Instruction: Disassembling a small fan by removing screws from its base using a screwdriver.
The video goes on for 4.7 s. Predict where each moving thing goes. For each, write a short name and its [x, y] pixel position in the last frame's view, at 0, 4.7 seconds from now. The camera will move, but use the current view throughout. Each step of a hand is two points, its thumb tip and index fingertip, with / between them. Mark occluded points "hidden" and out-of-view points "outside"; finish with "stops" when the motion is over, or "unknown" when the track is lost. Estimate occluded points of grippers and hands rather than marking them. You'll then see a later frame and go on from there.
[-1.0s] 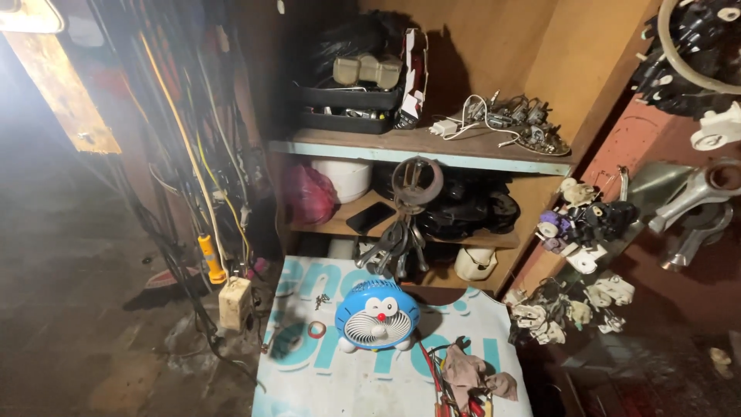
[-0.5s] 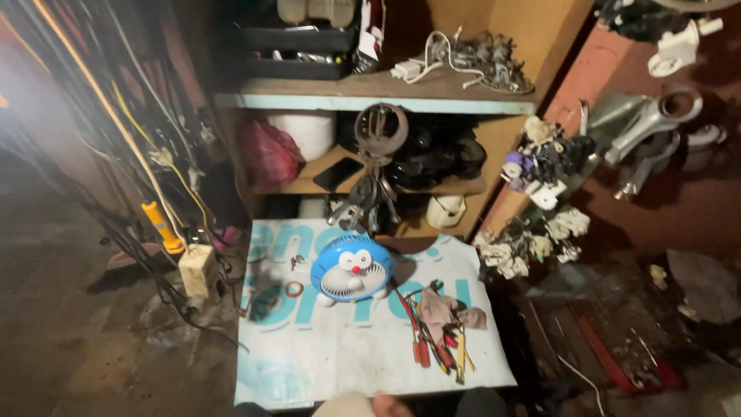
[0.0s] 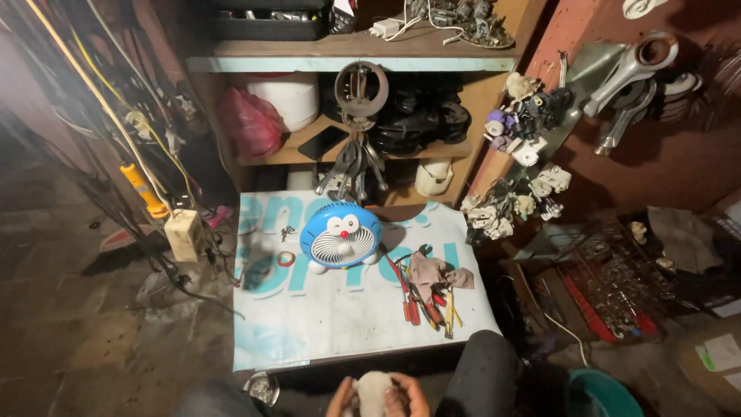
gray-beige cap: [374, 396] [457, 57]
left hand: [354, 404]/[349, 381] outside

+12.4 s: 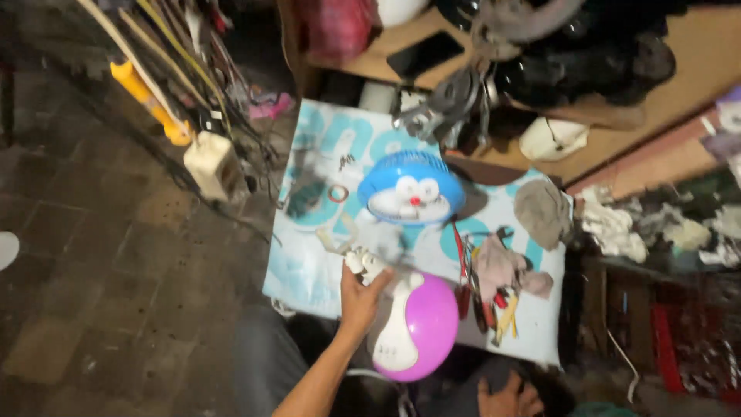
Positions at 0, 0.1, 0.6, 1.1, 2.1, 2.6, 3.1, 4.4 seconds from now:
purple and white fan base: [405, 315] [405, 325] [407, 345] [419, 333] [392, 310] [393, 312] [390, 312] [357, 362]
left hand: [389, 270]/[369, 252] [387, 281]/[364, 263] [393, 311]/[367, 307] [386, 304]/[373, 287] [373, 272]/[374, 225] [391, 277]/[394, 253] [388, 277]/[388, 249] [389, 338]/[391, 314]
right hand: [484, 383]/[511, 376] [480, 384]/[507, 376] [456, 377]/[461, 361] [428, 381]/[437, 375] [409, 341]/[405, 336] [411, 342]/[406, 342] [410, 338]/[405, 334] [433, 330]/[427, 321]

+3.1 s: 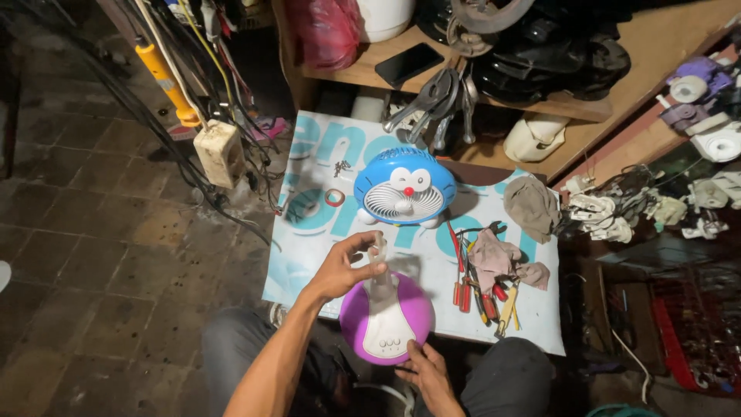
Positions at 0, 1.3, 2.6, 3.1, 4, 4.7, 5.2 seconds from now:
purple and white fan base: [387, 312] [351, 369] [377, 401] [362, 378] [363, 361] [344, 372] [339, 364]
red-handled screwdriver: [465, 287] [465, 287] [465, 287] [461, 302] [450, 340] [381, 357] [389, 349]
left hand: [384, 266]/[383, 237] [388, 337]/[390, 309] [413, 366]/[403, 361] [359, 315]/[356, 314] [338, 313]/[334, 297] [353, 311]/[343, 311] [358, 316]/[357, 301]
right hand: [410, 343]/[404, 340] [438, 329]/[429, 320] [434, 329]/[404, 297] [433, 294]/[435, 282] [455, 355]/[452, 315] [384, 365]/[378, 338] [386, 361]/[390, 329]

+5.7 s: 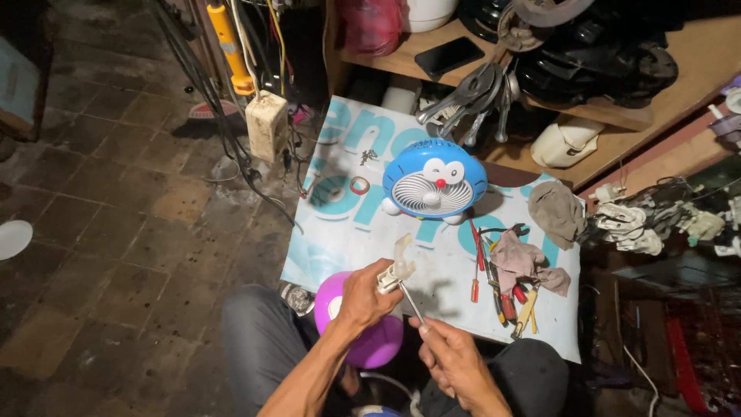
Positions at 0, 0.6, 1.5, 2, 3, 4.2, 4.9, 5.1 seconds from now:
red-handled screwdriver: [424, 324] [440, 329] [431, 311] [430, 319] [432, 313] [435, 329] [433, 330] [425, 324]
left hand: [399, 289]/[397, 273] [399, 286]/[401, 262] [412, 277]/[399, 274] [404, 274]/[391, 274] [412, 275]/[404, 269] [410, 278]/[398, 275] [408, 279]/[396, 276] [404, 276]/[393, 275]
right hand: [423, 326]/[408, 320] [453, 326]/[434, 310] [434, 326]/[427, 305] [431, 322]/[416, 310] [428, 330]/[429, 304] [442, 329]/[416, 327] [442, 328]/[411, 327] [422, 331]/[421, 316]

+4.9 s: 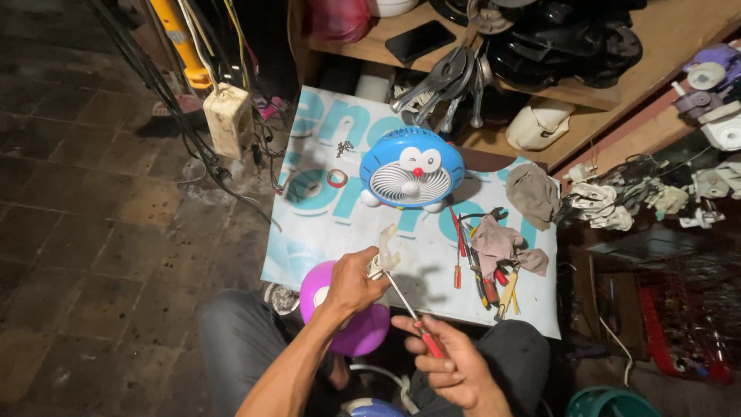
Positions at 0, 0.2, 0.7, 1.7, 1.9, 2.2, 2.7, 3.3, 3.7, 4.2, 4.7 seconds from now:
purple and white fan base: [348, 307] [348, 307] [348, 309] [358, 314] [357, 314] [359, 315] [362, 314] [364, 314] [362, 313] [363, 277] [365, 272]
red-handled screwdriver: [418, 323] [410, 317] [420, 321] [429, 300] [427, 291] [429, 289] [430, 282] [429, 291] [435, 290] [444, 288] [464, 258]
left hand: [391, 273]/[378, 271] [386, 271]/[375, 270] [386, 273]/[379, 267] [397, 269]/[388, 262] [396, 275]/[387, 267] [396, 273]/[389, 264] [396, 270]/[387, 266] [404, 273]/[394, 267] [396, 272]/[389, 258] [386, 272]/[375, 258] [378, 270]/[366, 259]
right hand: [427, 320]/[396, 321] [408, 324]/[405, 309] [429, 312]/[401, 310] [417, 309]/[433, 298] [424, 296]/[425, 289] [428, 294]/[424, 283] [424, 282]/[420, 275] [402, 273]/[401, 275] [416, 275]/[415, 280] [433, 274]/[433, 278] [459, 260]/[464, 246]

